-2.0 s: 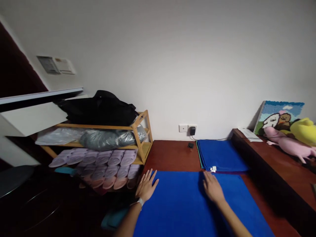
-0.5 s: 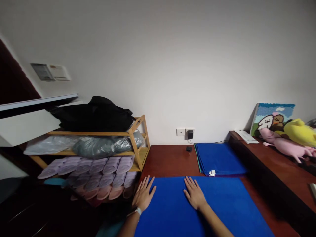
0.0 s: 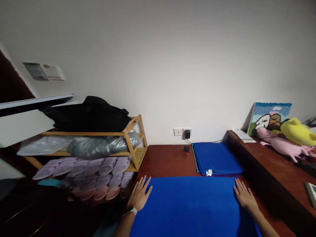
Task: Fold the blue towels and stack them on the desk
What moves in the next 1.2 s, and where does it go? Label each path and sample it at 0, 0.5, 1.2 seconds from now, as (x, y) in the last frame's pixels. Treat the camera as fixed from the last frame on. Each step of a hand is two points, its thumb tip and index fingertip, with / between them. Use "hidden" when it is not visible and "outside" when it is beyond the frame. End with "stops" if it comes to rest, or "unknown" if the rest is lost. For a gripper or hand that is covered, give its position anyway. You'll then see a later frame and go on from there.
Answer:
right hand: (234, 188)/(232, 177) (183, 191)/(184, 180) (227, 194)/(227, 183)

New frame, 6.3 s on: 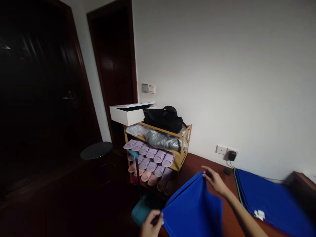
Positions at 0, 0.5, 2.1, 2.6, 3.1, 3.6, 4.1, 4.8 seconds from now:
blue towel with white tag: (194, 211) (227, 209) (237, 226) (220, 227) stops
left hand: (164, 213)/(163, 218) (193, 189)/(188, 190) (212, 236)/(208, 234) unknown
right hand: (204, 174)/(201, 169) (304, 210)/(290, 199) (221, 194)/(217, 184) outside (251, 221)/(248, 210) (244, 217)/(246, 208) (245, 217)/(247, 208) (251, 231)/(251, 220)

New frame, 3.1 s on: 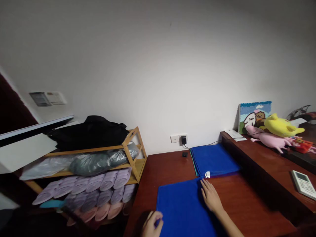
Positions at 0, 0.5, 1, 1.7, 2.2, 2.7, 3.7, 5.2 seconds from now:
left hand: (162, 218)/(164, 219) (171, 197)/(169, 186) (194, 192)/(194, 182) (183, 198)/(180, 187) (174, 220)/(170, 205) (203, 230)/(202, 210) (195, 198)/(192, 186) (155, 236)/(152, 219)
right hand: (202, 189)/(200, 181) (199, 189)/(200, 180) (200, 188)/(201, 179) (203, 198)/(204, 187) (206, 205)/(206, 193) (211, 230)/(209, 213) (200, 192)/(201, 182) (210, 224)/(210, 208)

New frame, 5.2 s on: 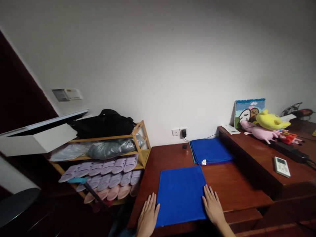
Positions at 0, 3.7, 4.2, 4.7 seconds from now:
blue towel with white tag: (182, 194) (182, 194) (163, 206) (159, 235)
stack of folded towels: (211, 151) (212, 164) (215, 173) (215, 173)
right hand: (203, 198)/(204, 188) (196, 182)/(197, 173) (180, 234)/(176, 224) (214, 225)/(210, 217)

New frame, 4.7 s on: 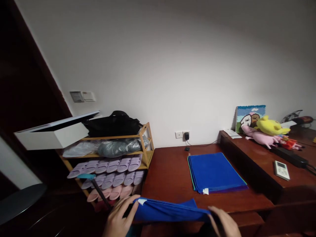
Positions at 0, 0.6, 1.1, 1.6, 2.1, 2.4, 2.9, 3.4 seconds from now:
blue towel with white tag: (170, 211) (215, 176) (213, 155) (213, 171) (212, 173) (214, 177) (216, 185) (195, 191)
stack of folded towels: (215, 172) (215, 172) (215, 172) (215, 172) (216, 169) (217, 175) (220, 188) (213, 185)
left hand: (136, 204)/(139, 197) (185, 150)/(184, 151) (197, 165)/(198, 166) (196, 183)/(196, 182) (201, 175)/(199, 178) unknown
right hand: (215, 217)/(211, 210) (236, 148)/(236, 148) (240, 161)/(238, 161) (240, 175)/(239, 176) (236, 173)/(234, 178) unknown

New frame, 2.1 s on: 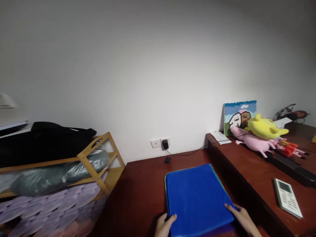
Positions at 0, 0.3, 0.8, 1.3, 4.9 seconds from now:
blue towel with white tag: (197, 199) (197, 208) (199, 227) outside hidden
stack of folded towels: (197, 203) (198, 219) outside outside hidden

